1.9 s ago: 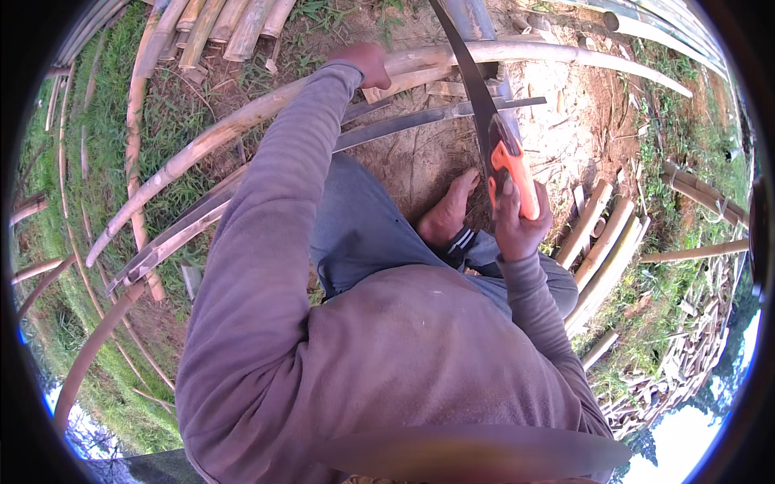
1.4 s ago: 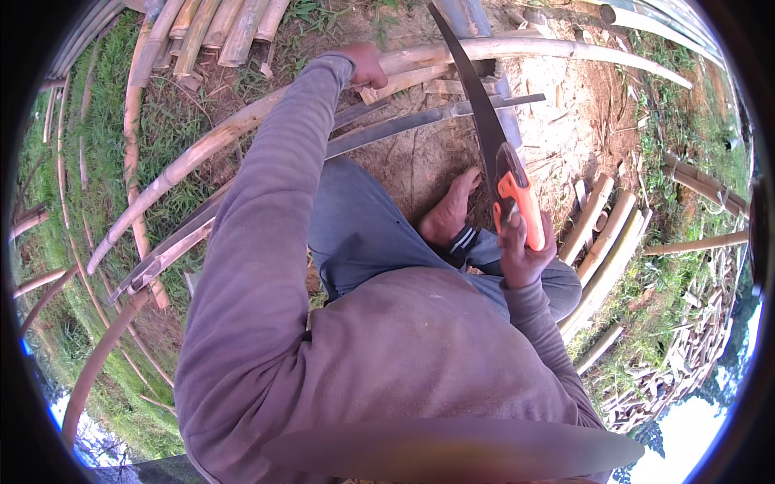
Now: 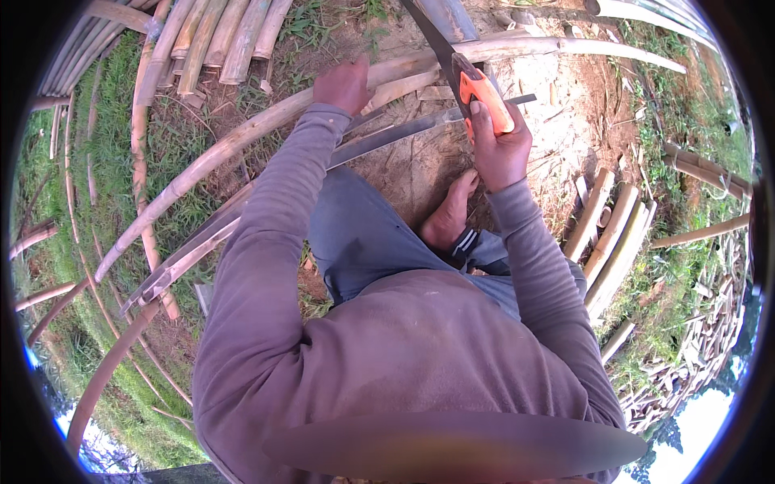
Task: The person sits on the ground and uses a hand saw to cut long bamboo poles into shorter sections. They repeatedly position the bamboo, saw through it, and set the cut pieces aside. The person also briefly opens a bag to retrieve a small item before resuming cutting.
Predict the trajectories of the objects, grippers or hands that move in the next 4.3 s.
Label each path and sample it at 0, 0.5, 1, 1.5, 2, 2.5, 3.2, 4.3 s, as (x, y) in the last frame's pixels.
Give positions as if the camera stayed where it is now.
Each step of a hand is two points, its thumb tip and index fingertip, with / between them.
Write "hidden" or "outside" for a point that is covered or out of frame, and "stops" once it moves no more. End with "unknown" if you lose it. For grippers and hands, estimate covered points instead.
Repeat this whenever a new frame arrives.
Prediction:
hand saw with orange handle: (458, 67) (476, 120) (472, 112) (467, 100) (466, 96) (454, 64) (458, 72) (529, 145)
long bamboo pole: (285, 111) (283, 117) (282, 112) (276, 115) (268, 119) (279, 111) (281, 109) (215, 129)
left hand: (370, 92)/(363, 62) (366, 81)/(367, 69) (370, 86)/(367, 69) (371, 91)/(365, 69) (370, 91)/(363, 82) (375, 87)/(370, 62) (372, 82)/(370, 67) (347, 80)/(339, 52)
right hand: (475, 103)/(478, 100) (499, 180)/(502, 174) (494, 168)/(497, 165) (486, 150)/(490, 146) (485, 151)/(491, 150) (467, 103)/(473, 102) (476, 118)/(484, 115) (524, 212)/(539, 201)

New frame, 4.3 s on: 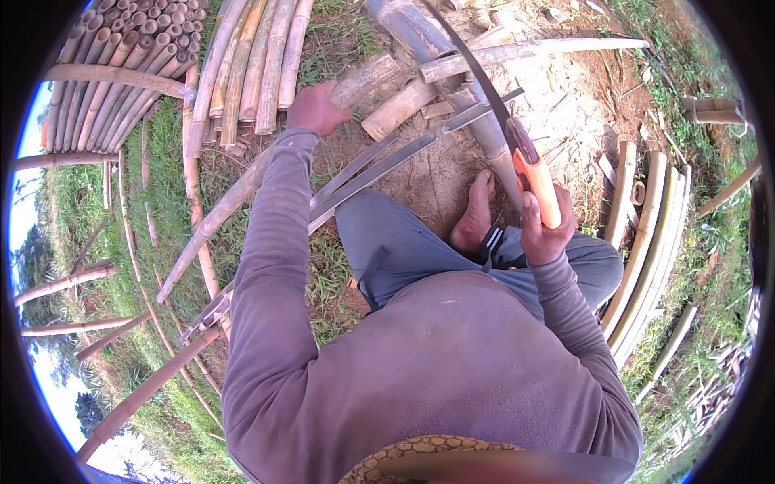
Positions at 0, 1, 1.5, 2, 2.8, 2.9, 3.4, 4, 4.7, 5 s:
hand saw with orange handle: (511, 127) (573, 164) stops
long bamboo pole: (257, 172) (366, 204) (430, 109) (374, 127) (241, 43) (267, 51) stops
shorter bamboo pole section: (533, 48) (533, 48) (533, 48) (533, 48) (533, 48) (533, 48) (502, 42) (334, 127) (286, 169) (286, 169)
long thin bamboo strip: (361, 181) (361, 181) (361, 181) (361, 181) (361, 181) (361, 181) (361, 181) (361, 181) (324, 231) (333, 229)
left hand: (351, 113)/(340, 92) (286, 264)/(254, 242) (219, 298)/(188, 311) (277, 355)/(290, 353) (228, 111)/(217, 131) (256, 87)/(233, 100) (381, 103)/(372, 97) (248, 221)/(232, 231) (309, 218)/(305, 208) (294, 211)/(285, 211)
right hand: (521, 190)/(534, 176) (688, 70)/(660, 57) (488, 26)/(451, 46) (401, 52)/(390, 66) (463, 182)/(467, 158) (493, 217)/(499, 196) (509, 233)/(515, 222) (476, 184)/(475, 163) (439, 158)/(442, 142) (422, 159)/(418, 139)

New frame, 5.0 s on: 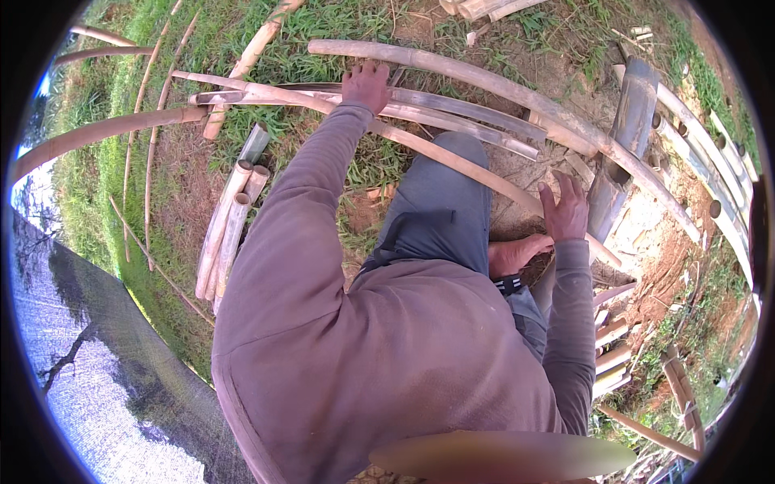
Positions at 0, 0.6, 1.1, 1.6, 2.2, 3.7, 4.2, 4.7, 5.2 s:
hand saw with orange handle: (612, 294) (612, 294) (612, 294) (612, 294) (612, 294) (589, 295) (640, 332) (636, 256) (640, 240)
shorter bamboo pole section: (533, 102) (533, 102) (533, 102) (533, 102) (527, 98) (552, 117) (551, 116) (552, 115) (557, 115)
split bamboo measuring stick: (387, 109) (399, 97) (449, 112) (487, 98) (500, 88) (549, 110) (547, 104) (543, 100) (539, 99)
left hand: (393, 88)/(384, 79) (394, 105)/(405, 82) (540, 150)/(551, 144) (580, 151)/(590, 146) (567, 129)/(581, 124) (534, 111)/(528, 85) (535, 102)/(540, 84) stops
right hand: (543, 185)/(556, 170) (541, 189)/(561, 166) (614, 210)/(619, 191) (631, 205)/(643, 181) (624, 180)/(635, 156) (556, 295)/(565, 303) (608, 350)/(614, 351) (621, 297)/(623, 297) (628, 280)/(628, 281)

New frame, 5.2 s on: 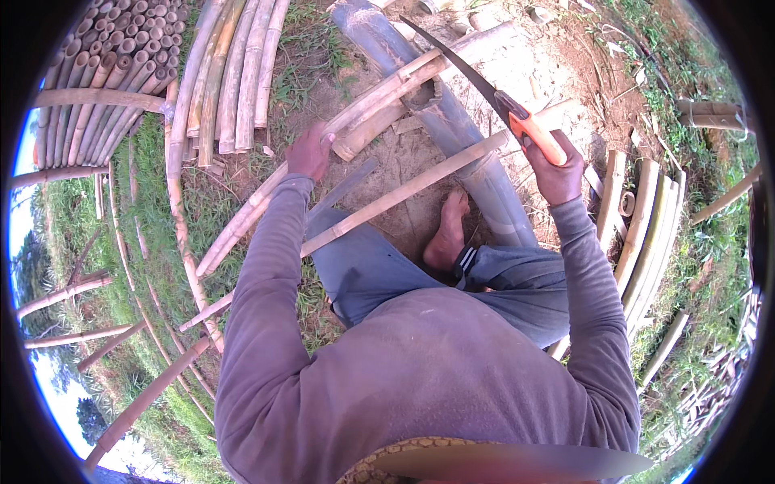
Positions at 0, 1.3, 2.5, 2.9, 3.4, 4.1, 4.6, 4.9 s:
hand saw with orange handle: (500, 103) (508, 111) (522, 149) (479, 91) (482, 85) (522, 149) (507, 131) (470, 82)
shorter bamboo pole section: (351, 123) (362, 112) (335, 142) (331, 140) (338, 135) (329, 143) (323, 147) (322, 149)
split bamboo measuring stick: (325, 136) (268, 132) stops
left hand: (331, 136)/(323, 123) (438, 65)/(424, 60) (382, 110)/(376, 101) (383, 106)/(377, 97) (386, 111)/(379, 98) (388, 114)/(378, 104) (391, 115)/(384, 114) (392, 113)/(385, 105)
right hand: (530, 143)/(533, 144) (521, 153)/(525, 128) (546, 186)/(550, 160) (514, 129)/(517, 111) (508, 132)/(517, 111) (549, 189)/(553, 162) (538, 171)/(544, 146) (505, 117)/(510, 100)

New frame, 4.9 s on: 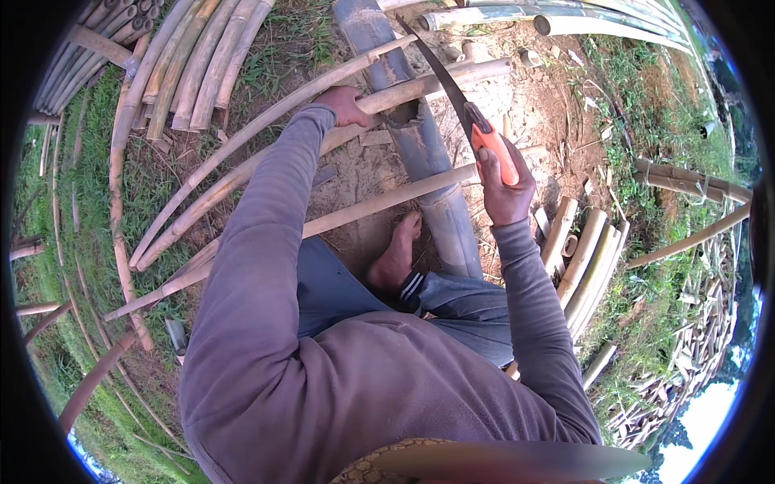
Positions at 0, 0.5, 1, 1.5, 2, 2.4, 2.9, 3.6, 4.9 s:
hand saw with orange handle: (469, 115) (497, 160) (482, 135) (474, 118) (469, 110) (468, 103) (487, 144) (508, 184) (462, 119)
shorter bamboo pole section: (281, 145) (296, 138) (294, 136) (291, 139) (291, 141) (298, 143) (294, 140) (302, 132) (304, 132)
left hand: (363, 121)/(357, 111) (364, 113)/(356, 103) (363, 113)/(357, 103) (373, 122)/(357, 106) (374, 123)/(361, 114) (365, 120)/(360, 112) (358, 116)/(354, 98) (363, 123)/(357, 103) (365, 121)/(356, 95)
right hand: (487, 155)/(495, 137) (513, 197)/(518, 176) (502, 178)/(509, 157) (496, 163)/(503, 144) (491, 151)/(497, 133) (491, 141)/(498, 125) (510, 183)/(515, 163) (526, 214)/(530, 189) (488, 156)/(497, 139)

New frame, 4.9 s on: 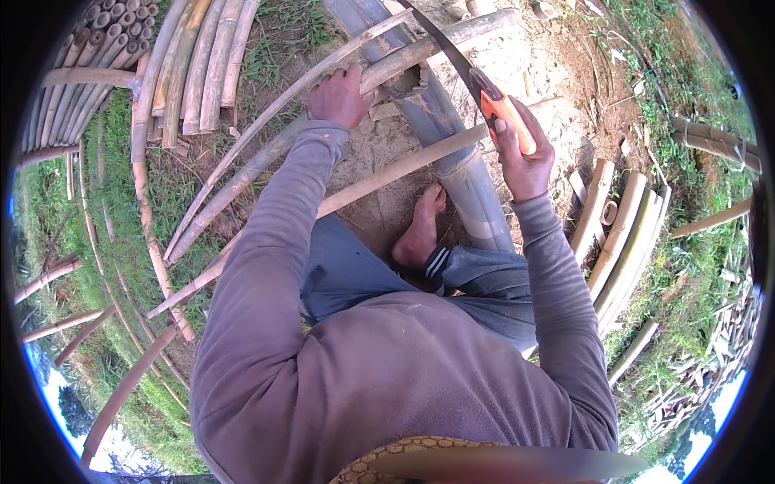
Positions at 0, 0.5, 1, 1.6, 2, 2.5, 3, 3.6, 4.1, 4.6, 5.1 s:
hand saw with orange handle: (477, 82) (474, 78) (465, 63) (470, 68) (521, 166) (569, 136) (537, 178) stops
shorter bamboo pole section: (309, 119) (305, 116) (308, 112) (315, 113) (310, 115) (311, 114) (276, 179) (306, 132) (442, 177) (697, 329) (585, 261)
short bamboo offcut: hidden hidden hidden hidden hidden (478, 35) (512, 61) hidden hidden hidden hidden
left hand: (369, 98)/(357, 73) (365, 91)/(353, 74) (366, 89)/(355, 72) (365, 95)/(352, 82) (361, 96)/(353, 80) (362, 98)/(352, 76) (348, 161)/(328, 130) (320, 155)/(294, 133) unknown
right hand: (500, 120)/(509, 99) (502, 124)/(511, 102) (488, 95)/(496, 77) (484, 102)/(494, 81) (531, 201)/(542, 175) (561, 193)/(585, 178) (575, 112)/(615, 68) (685, 382)/(689, 372) (495, 270)/(524, 217) (631, 324)/(703, 366) (541, 331)/(560, 327)

